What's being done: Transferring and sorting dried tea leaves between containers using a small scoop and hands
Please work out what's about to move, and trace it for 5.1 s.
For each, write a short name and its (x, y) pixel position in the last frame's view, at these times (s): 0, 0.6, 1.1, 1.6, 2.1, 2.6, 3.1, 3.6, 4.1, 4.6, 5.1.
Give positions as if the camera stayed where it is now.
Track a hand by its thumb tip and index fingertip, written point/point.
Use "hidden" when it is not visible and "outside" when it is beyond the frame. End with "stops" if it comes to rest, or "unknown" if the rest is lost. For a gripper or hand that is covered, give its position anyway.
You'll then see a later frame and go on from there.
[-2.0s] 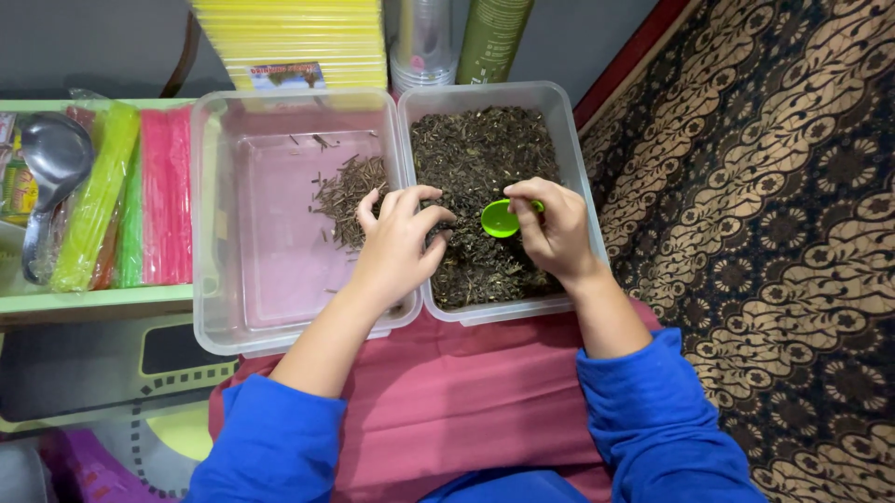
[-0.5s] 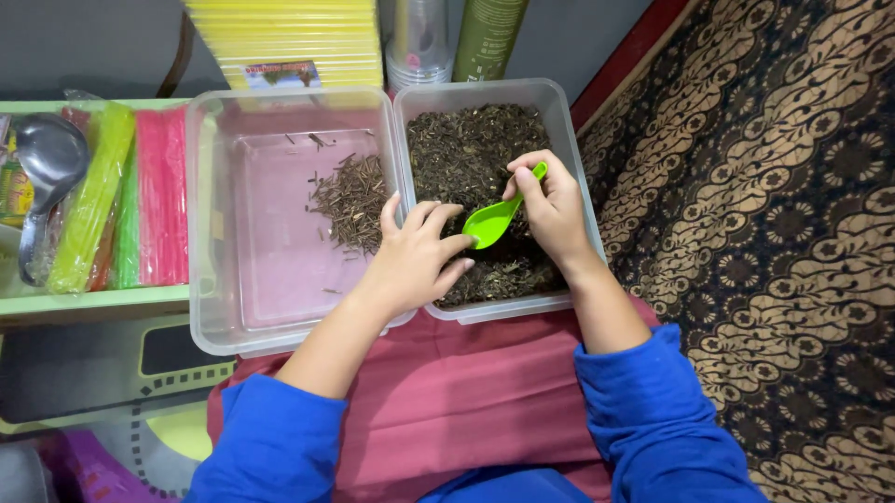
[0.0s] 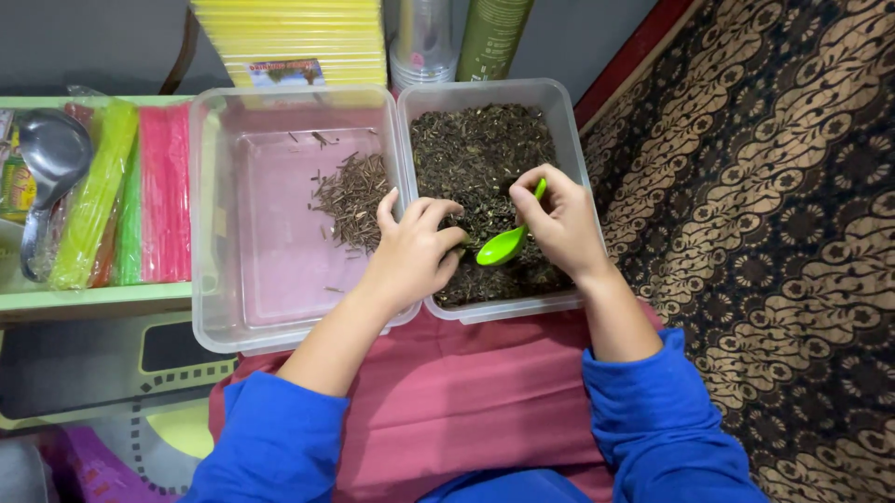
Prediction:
small green plastic scoop: (512, 238) (509, 225) (516, 223) (504, 184) (539, 179) (553, 219) (543, 210) (525, 211) (514, 215) (515, 154) (516, 240)
left hand: (457, 253)/(459, 245) (453, 258)/(465, 248) (457, 253)/(475, 246) (443, 214)/(456, 196) (374, 180)/(366, 161) (385, 181)/(379, 163) (392, 183)/(386, 166) (434, 209)/(434, 190) (470, 250)/(474, 246) (392, 175)/(393, 171) (383, 183)/(363, 162)
right hand: (514, 187)/(512, 194) (521, 174)/(517, 185) (543, 169)/(529, 178) (538, 173)/(523, 176) (567, 163)/(558, 153) (559, 175)/(547, 173) (556, 166)/(544, 160) (548, 166)/(539, 159) (539, 172)/(531, 165) (532, 187)/(515, 195) (522, 207)/(513, 214)

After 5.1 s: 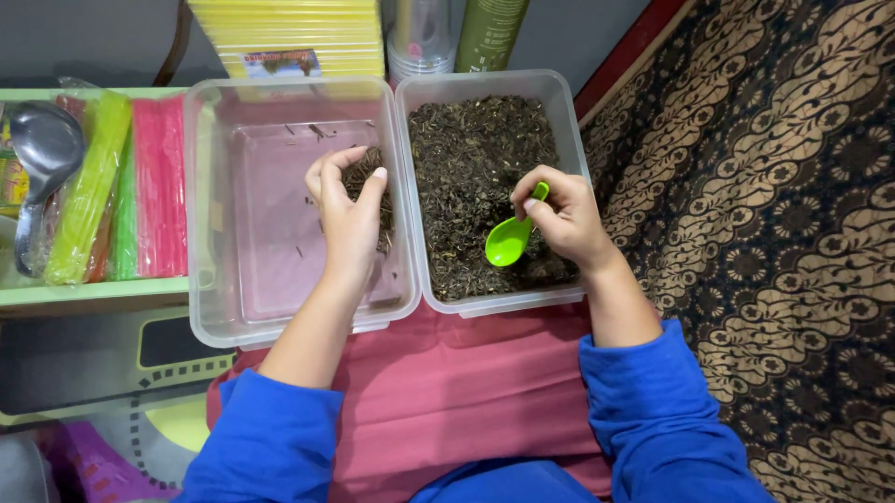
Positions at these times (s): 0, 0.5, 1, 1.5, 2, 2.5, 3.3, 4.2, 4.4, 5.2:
small green plastic scoop: (515, 233) (498, 231) (513, 217) (513, 214) (547, 151) (562, 205) (541, 189) (514, 219) (514, 218) (579, 209)
left hand: (381, 177)/(360, 155) (384, 177)/(367, 156) (413, 187)/(414, 174) (472, 257)/(477, 249) (367, 164)/(371, 153) (361, 169)/(343, 143) (375, 173)/(366, 150) (460, 246)/(467, 247) (463, 245)/(464, 248) (462, 239)/(459, 232)
right hand: (521, 200)/(512, 207) (506, 200)/(497, 202) (535, 171)/(528, 170) (538, 168)/(534, 164) (582, 154)/(560, 156) (577, 161)/(562, 164) (569, 147)/(554, 148) (535, 178)/(521, 180) (537, 177)/(523, 178) (589, 168)/(572, 162)

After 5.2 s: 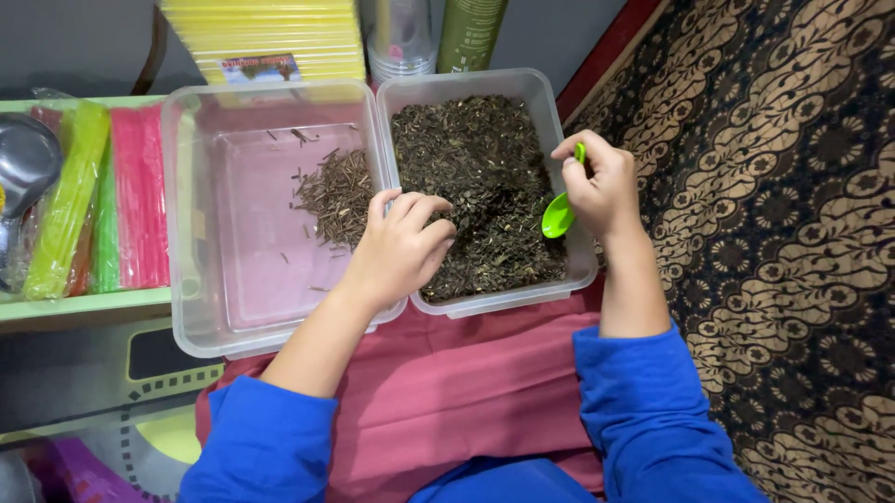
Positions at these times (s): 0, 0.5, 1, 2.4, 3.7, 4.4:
small green plastic scoop: (564, 207) (543, 201) (508, 217) (523, 174) (539, 114) (526, 184)
left hand: (449, 240)/(445, 233) (447, 241)/(445, 234) (465, 261)/(474, 243) (450, 244)/(458, 226) (323, 174)/(315, 153) (353, 178)/(346, 159)
right hand: (572, 165)/(555, 160) (553, 156)/(539, 156) (525, 170)/(514, 167) (522, 181)/(527, 184) (560, 136)/(545, 131) (530, 198)/(530, 199)

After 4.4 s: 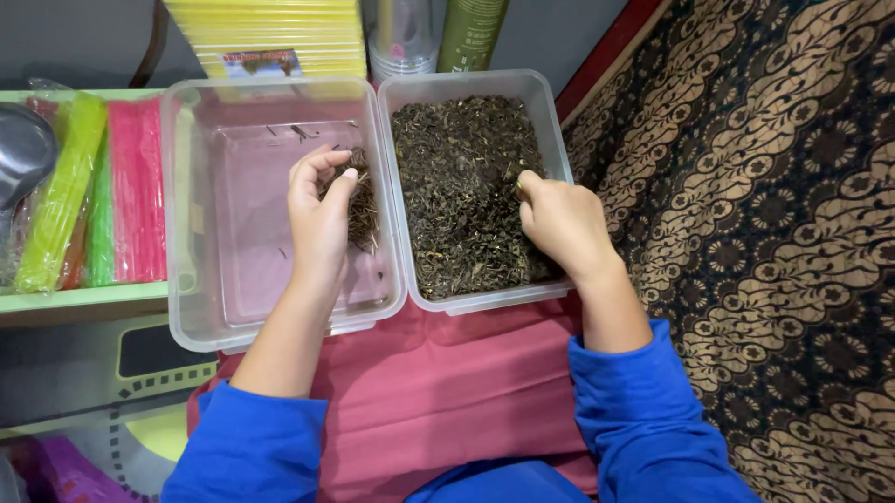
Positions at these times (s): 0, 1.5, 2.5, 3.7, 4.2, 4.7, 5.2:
small green plastic scoop: (524, 186) (542, 134) (566, 166) (527, 183) (496, 209) (512, 175) (544, 203)
left hand: (354, 177)/(347, 158) (436, 243)/(440, 222) (439, 247)/(444, 217) (442, 241)/(447, 214) (448, 241)/(455, 237) (435, 225)/(443, 221) (347, 205)/(342, 190)
right hand: (528, 199)/(528, 201) (558, 152)/(538, 148) (598, 140)/(590, 130) (564, 148)/(561, 142) (529, 164)/(527, 159) (543, 164)/(528, 166) (560, 172)/(541, 174)

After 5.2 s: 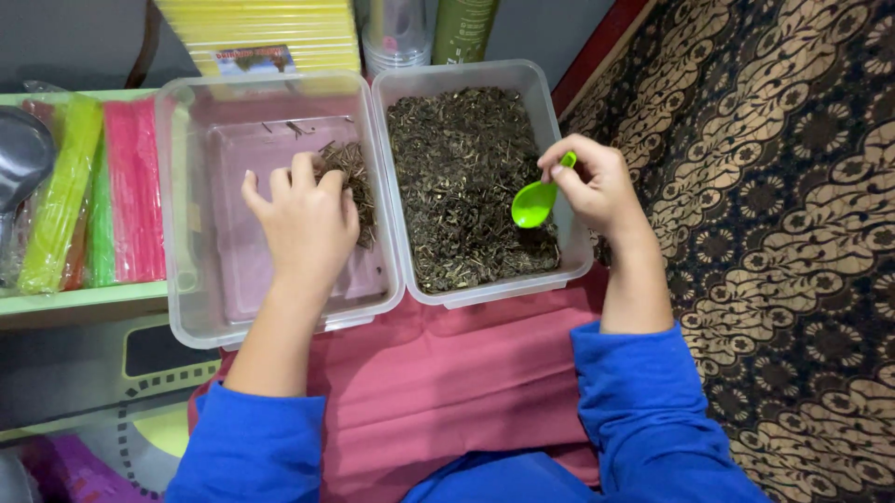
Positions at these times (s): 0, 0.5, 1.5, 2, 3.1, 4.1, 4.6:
small green plastic scoop: (541, 196) (523, 211) (507, 211) (505, 201) (488, 195) (478, 202) (480, 199)
left hand: (343, 201)/(338, 186) (372, 205)/(366, 187) (377, 206)/(370, 191) (418, 224)/(424, 208) (409, 219)/(415, 209) (435, 239)/(432, 235) (402, 225)/(395, 226)
right hand: (557, 164)/(538, 166) (532, 185)/(521, 181) (514, 176)/(502, 174) (533, 157)/(525, 152) (529, 161)/(524, 157) (516, 169)/(509, 166) (520, 165)/(514, 161)

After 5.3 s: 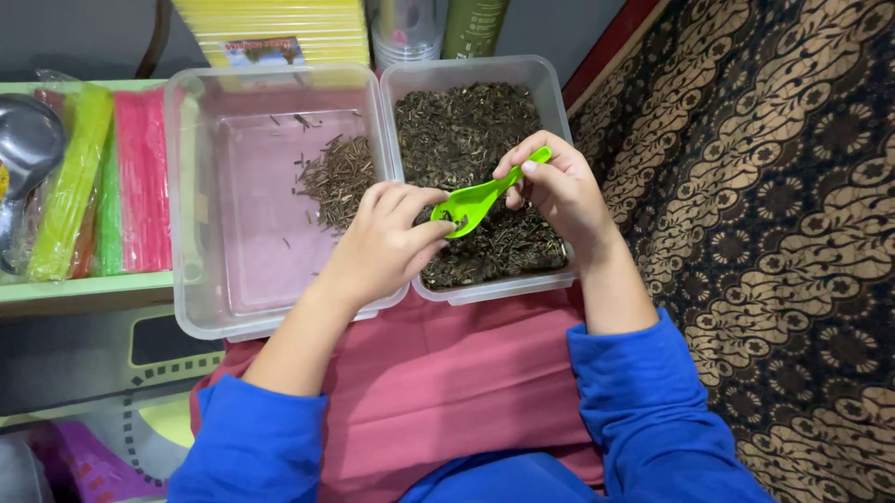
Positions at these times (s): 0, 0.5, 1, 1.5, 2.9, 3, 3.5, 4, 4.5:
small green plastic scoop: (484, 197) (480, 200) (480, 201) (480, 204) (480, 201) (480, 201) (527, 117) (553, 165) (536, 169)
left hand: (444, 238)/(446, 226) (447, 244)/(453, 225) (445, 246)/(446, 230) (445, 246)/(447, 228) (426, 238)/(430, 235) (426, 236)/(429, 235) (347, 188)/(347, 177) (377, 200)/(370, 178) (380, 203)/(373, 181)
right hand: (523, 163)/(516, 160) (520, 166)/(513, 163) (521, 169)/(512, 164) (518, 172)/(509, 167) (523, 170)/(513, 165) (522, 170)/(513, 166) (553, 143)/(528, 149) (576, 133)/(569, 122) (561, 141)/(556, 137)

